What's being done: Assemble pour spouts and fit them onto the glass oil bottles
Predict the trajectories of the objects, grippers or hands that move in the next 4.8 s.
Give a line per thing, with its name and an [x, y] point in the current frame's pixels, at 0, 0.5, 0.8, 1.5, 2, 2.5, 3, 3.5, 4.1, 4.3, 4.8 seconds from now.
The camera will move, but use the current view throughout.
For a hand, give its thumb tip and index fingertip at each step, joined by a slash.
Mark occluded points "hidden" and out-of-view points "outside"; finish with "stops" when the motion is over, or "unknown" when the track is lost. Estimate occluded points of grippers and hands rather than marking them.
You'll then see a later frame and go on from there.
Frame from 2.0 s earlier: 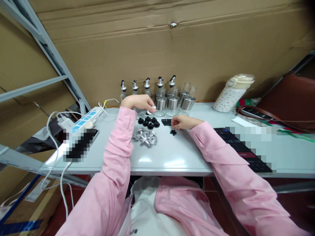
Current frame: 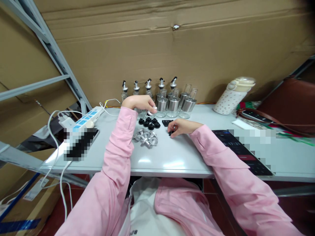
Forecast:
silver pour spout: [154, 109] [153, 109] [153, 109] [153, 109] [153, 109] [153, 109] [153, 109] [164, 108] [176, 104] [177, 106] [177, 106]
left hand: [156, 113]/[152, 114] [156, 113]/[152, 114] [155, 113]/[152, 114] [156, 113]/[153, 114] [156, 113]/[152, 114] [156, 112]/[153, 114] [155, 112]/[152, 114] [166, 111]/[163, 111] [174, 106]/[174, 105] [174, 110]/[173, 109] [176, 108]/[167, 112]
right hand: [171, 138]/[169, 133] [169, 137]/[169, 134] [170, 136]/[171, 135] [175, 138]/[171, 134] [171, 137]/[171, 135] [171, 135]/[171, 131] [171, 134]/[172, 130] [164, 117]/[163, 117] [177, 104]/[178, 108] [180, 100]/[183, 112] [180, 100]/[182, 115]

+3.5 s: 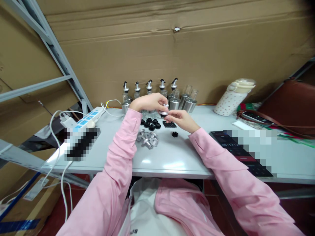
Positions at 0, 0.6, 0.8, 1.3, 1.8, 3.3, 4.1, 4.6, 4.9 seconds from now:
silver pour spout: [165, 109] [177, 104] [178, 107] [178, 107] [178, 101] [170, 100] [154, 90] [149, 107] [141, 116]
black spout stopper: [164, 115] hidden hidden hidden [181, 102] [175, 103] [186, 103] [180, 103] [165, 110]
left hand: [167, 111]/[164, 112] [174, 107]/[175, 105] [174, 111]/[173, 110] [177, 109]/[167, 113] [176, 98]/[171, 106] [173, 93]/[162, 103] [157, 83]/[149, 96] [145, 108]/[145, 108] [138, 116]/[139, 115]
right hand: [165, 118]/[164, 118] [177, 104]/[178, 109] [180, 101]/[184, 113] [180, 101]/[182, 115] [185, 97]/[181, 110] [173, 106]/[174, 104] [184, 106]/[185, 102] [181, 106]/[179, 100] [169, 113]/[167, 109]

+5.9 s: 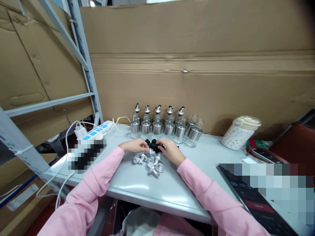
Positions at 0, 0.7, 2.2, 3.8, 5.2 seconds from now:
glass oil bottle with steel sleeve: [179, 125] [179, 125] [180, 122] [173, 175] [178, 123]
silver pour spout with black stopper: [181, 112] [181, 112] [182, 108] [201, 148] [186, 118]
black spout lever: [182, 108] [182, 108] [184, 103] [219, 149] [186, 115]
left hand: [150, 151]/[148, 152] [151, 142]/[149, 148] [154, 182]/[159, 189] [182, 203]/[186, 187] [170, 188]/[178, 184]
right hand: [160, 146]/[156, 145] [164, 147]/[159, 145] [179, 109]/[182, 107] [197, 153]/[193, 145] [180, 120]/[185, 118]

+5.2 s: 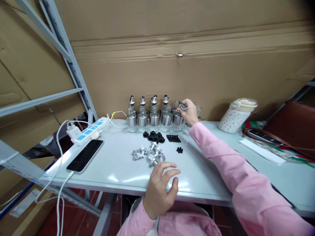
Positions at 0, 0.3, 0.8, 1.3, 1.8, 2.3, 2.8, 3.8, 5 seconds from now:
silver pour spout with black stopper: [183, 106] [181, 106] [160, 154] [161, 154] [162, 156] [165, 160] [168, 164] [171, 165] [166, 162]
black spout lever: [183, 104] [180, 104] [163, 142] [165, 152] [166, 152] hidden hidden [182, 139] hidden
left hand: [173, 179]/[180, 173] [170, 173]/[175, 166] [162, 165]/[157, 151] [163, 163]/[158, 151] [164, 163]/[161, 153] [164, 164]/[167, 169] [167, 167]/[171, 173] [169, 169]/[170, 169] [164, 166]/[172, 177]
right hand: [177, 109]/[182, 106] [178, 107]/[180, 105] [158, 141]/[156, 136] [155, 157]/[160, 148] [159, 163]/[162, 150] [167, 153]/[167, 153] [178, 130]/[174, 131] [187, 139]/[181, 140] [170, 149]/[167, 152]

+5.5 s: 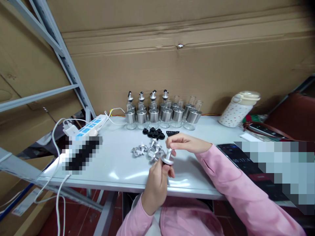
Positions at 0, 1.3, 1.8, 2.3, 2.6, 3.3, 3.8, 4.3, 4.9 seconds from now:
silver pour spout with black stopper: [167, 159] [167, 157] [163, 154] [161, 157] [155, 158] [166, 158] [169, 159] stops
left hand: [166, 162]/[174, 168] [166, 162]/[171, 171] [166, 163]/[159, 153] [163, 161]/[157, 156] [149, 159]/[154, 158] [170, 167]/[164, 156] [172, 167]/[171, 158] stops
right hand: [170, 146]/[174, 153] [165, 142]/[175, 151] [162, 141]/[174, 148] [158, 143]/[168, 151] [160, 141]/[166, 148] [182, 138]/[182, 137] [187, 142]/[178, 143] [185, 145]/[179, 144] [181, 152]/[175, 145]

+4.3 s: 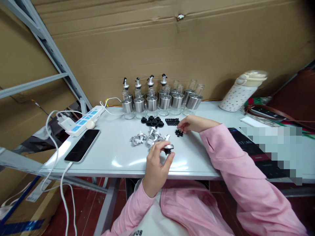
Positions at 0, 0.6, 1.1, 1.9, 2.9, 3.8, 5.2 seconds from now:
left hand: [171, 153]/[170, 144] [172, 154]/[171, 145] [172, 154]/[172, 145] [173, 155]/[173, 146] [173, 155]/[173, 146] [173, 154]/[173, 146] [166, 150]/[160, 134]
right hand: [184, 131]/[178, 131] [180, 138]/[174, 132] [177, 138]/[174, 135] [174, 134]/[175, 134] [176, 138]/[177, 133] [175, 133]/[177, 134] [168, 141]/[160, 136]

